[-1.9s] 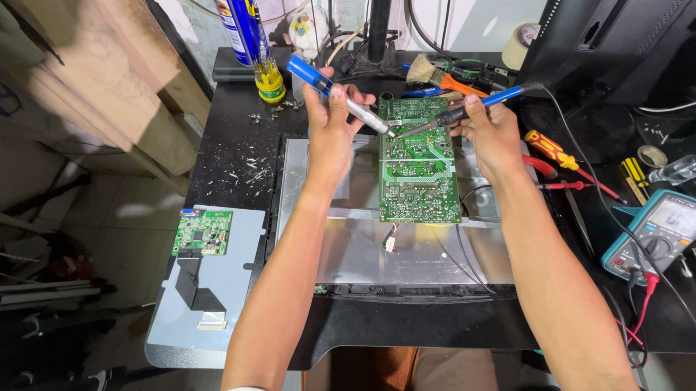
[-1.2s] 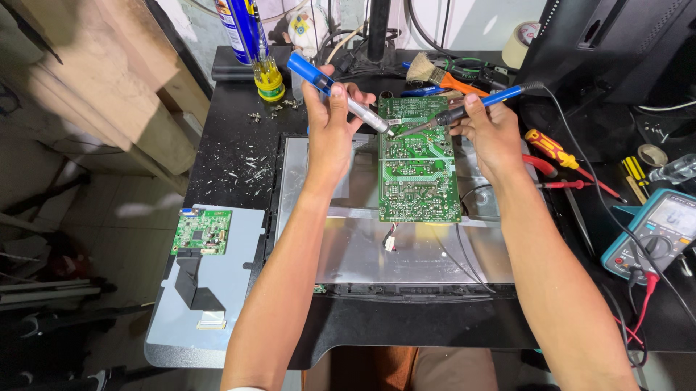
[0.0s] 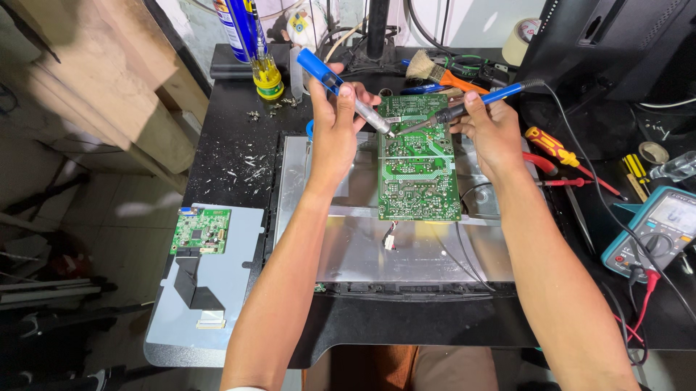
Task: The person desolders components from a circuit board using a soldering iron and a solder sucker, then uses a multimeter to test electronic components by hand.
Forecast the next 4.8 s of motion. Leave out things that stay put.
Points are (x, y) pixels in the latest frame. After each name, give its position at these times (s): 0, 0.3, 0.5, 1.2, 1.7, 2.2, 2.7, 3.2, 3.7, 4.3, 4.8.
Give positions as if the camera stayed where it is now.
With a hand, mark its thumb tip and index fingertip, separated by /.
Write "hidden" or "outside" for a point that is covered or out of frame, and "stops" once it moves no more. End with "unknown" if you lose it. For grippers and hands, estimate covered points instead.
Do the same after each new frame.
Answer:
blue and silver solder sucker: (344, 93) (351, 92) (366, 93) (243, 78) (203, 87) (213, 80) (319, 75) (324, 87) (330, 91) (333, 92) (335, 94)
blue-handled soldering iron: (468, 106) (468, 107) (492, 98) (499, 95) (499, 96) (485, 100) (465, 104) (461, 106) stops
left hand: (347, 87)/(342, 70) (356, 89)/(350, 71) (379, 92)/(373, 76) (186, 52)/(241, 67) (181, 63)/(206, 73) (195, 61)/(213, 62) (314, 68)/(311, 50) (319, 78)/(316, 61) (325, 81)/(322, 65) (328, 83)/(328, 69) (331, 84)/(331, 69)
right hand: (472, 92)/(456, 97) (473, 94)/(458, 98) (506, 83)/(494, 93) (513, 81)/(502, 89) (511, 81)/(502, 87) (500, 84)/(490, 91) (477, 85)/(466, 92) (471, 88)/(458, 92) stops

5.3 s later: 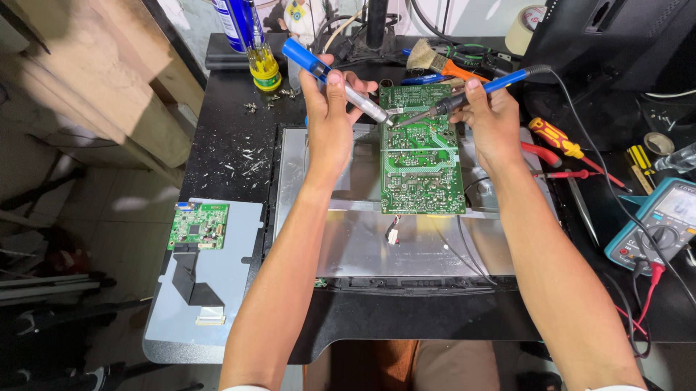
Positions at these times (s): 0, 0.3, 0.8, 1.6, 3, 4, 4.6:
blue and silver solder sucker: (337, 84) (339, 83) (343, 84) (363, 84) (194, 88) (203, 82) (226, 100)
blue-handled soldering iron: (463, 99) (463, 98) (463, 98) (497, 88) (515, 82) stops
left hand: (334, 74)/(333, 59) (336, 75)/(334, 58) (342, 76)/(342, 62) (370, 78)/(367, 63) (187, 70)/(206, 81) (195, 68)/(208, 66) (214, 88)/(232, 89)
right hand: (473, 79)/(459, 86) (473, 79)/(460, 85) (472, 80)/(460, 86) (513, 73)/(501, 80) (532, 72)/(521, 78) stops

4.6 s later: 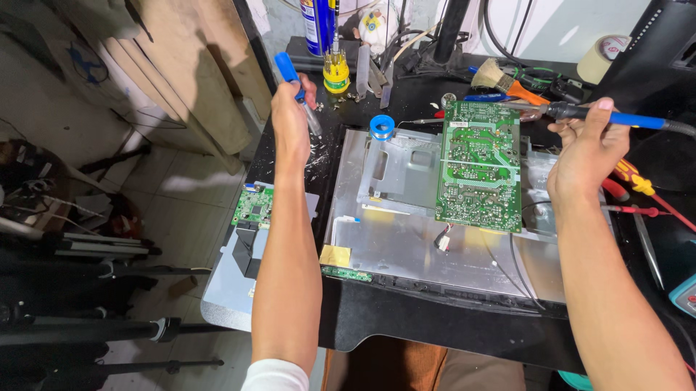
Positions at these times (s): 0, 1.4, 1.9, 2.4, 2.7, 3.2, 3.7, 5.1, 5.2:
blue and silver solder sucker: (300, 95) (302, 91) (291, 85) (302, 92) (298, 76) (293, 88) (275, 89) (282, 80) (290, 79)
left hand: (292, 82)/(307, 85) (293, 74)/(313, 94) (285, 74)/(301, 86) (294, 74)/(310, 83) (307, 71)/(314, 76) (272, 61)/(301, 90) (271, 75)/(288, 85) (270, 66)/(290, 71) (276, 60)/(295, 63)

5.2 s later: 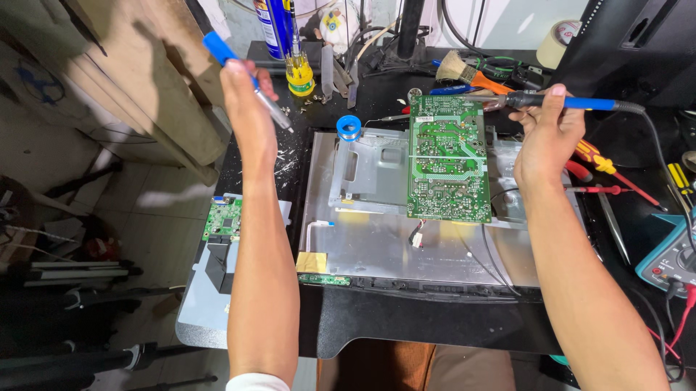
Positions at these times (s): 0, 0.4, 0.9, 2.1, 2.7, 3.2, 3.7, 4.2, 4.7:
blue and silver solder sucker: (250, 84) (261, 82) (248, 90) (252, 94) (305, 65) (359, 85) (367, 91) stops
blue-handled soldering iron: (544, 101) (544, 101) (543, 101) (540, 102) (518, 107) (500, 112) (496, 115) stops
left hand: (233, 65)/(254, 67) (260, 66)/(271, 67) (244, 78)/(257, 84) (238, 74)/(256, 86) (301, 52)/(296, 31) (356, 73)/(353, 62) (364, 80)/(362, 71) stops
right hand: (559, 87)/(548, 94) (559, 87)/(548, 93) (559, 86)/(549, 92) (558, 87)/(546, 95) (532, 92)/(521, 98) (512, 97)/(497, 103) (508, 99)/(493, 104) stops

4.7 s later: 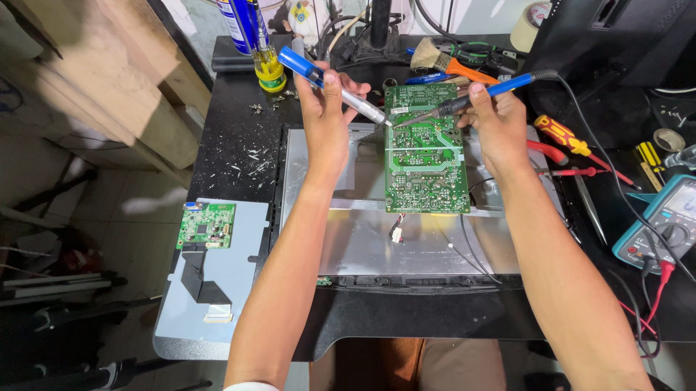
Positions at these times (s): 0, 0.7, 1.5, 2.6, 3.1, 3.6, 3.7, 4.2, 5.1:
blue and silver solder sucker: (334, 87) (339, 88) (333, 73) (197, 92) (200, 92) (238, 67) (265, 65) (317, 77) (337, 85)
blue-handled soldering iron: (467, 101) (468, 101) (515, 89) (512, 86) (511, 85) (489, 92) (478, 97) (470, 102) (468, 103)
left hand: (329, 75)/(328, 65) (336, 75)/(332, 67) (328, 60)/(331, 42) (184, 74)/(203, 79) (188, 76)/(204, 81) (222, 53)/(226, 39) (248, 51)/(252, 35) (306, 66)/(308, 55) (333, 74)/(332, 65)
right hand: (477, 84)/(463, 89) (475, 84)/(462, 86) (533, 73)/(521, 80) (526, 70)/(517, 77) (526, 70)/(516, 78) (502, 77)/(495, 82) (489, 81)/(477, 87) (478, 86)/(465, 91) (476, 86)/(463, 91)

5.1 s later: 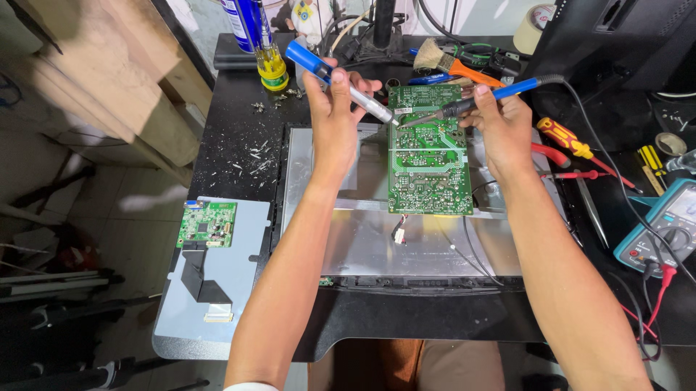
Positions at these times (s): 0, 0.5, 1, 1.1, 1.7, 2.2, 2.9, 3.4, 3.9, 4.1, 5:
blue and silver solder sucker: (341, 84) (348, 84) (350, 84) (358, 84) (325, 68) (230, 76) (236, 67) (333, 72) (338, 77) (338, 79) (350, 84)
blue-handled soldering iron: (473, 103) (474, 104) (472, 104) (474, 104) (509, 91) (500, 91) (483, 96) (476, 103) stops
left hand: (338, 72)/(337, 63) (345, 74)/(343, 63) (352, 73)/(348, 62) (364, 77)/(360, 65) (294, 51)/(330, 47) (173, 45)/(229, 69) (223, 51)/(231, 43) (328, 60)/(327, 48) (333, 67)/(333, 56) (334, 67)/(335, 58) (350, 75)/(351, 65)
right hand: (482, 86)/(468, 91) (482, 86)/(468, 90) (481, 86)/(468, 92) (485, 86)/(472, 91) (523, 75)/(512, 86) (512, 77)/(502, 82) (495, 80)/(482, 87) (486, 85)/(473, 91) stops

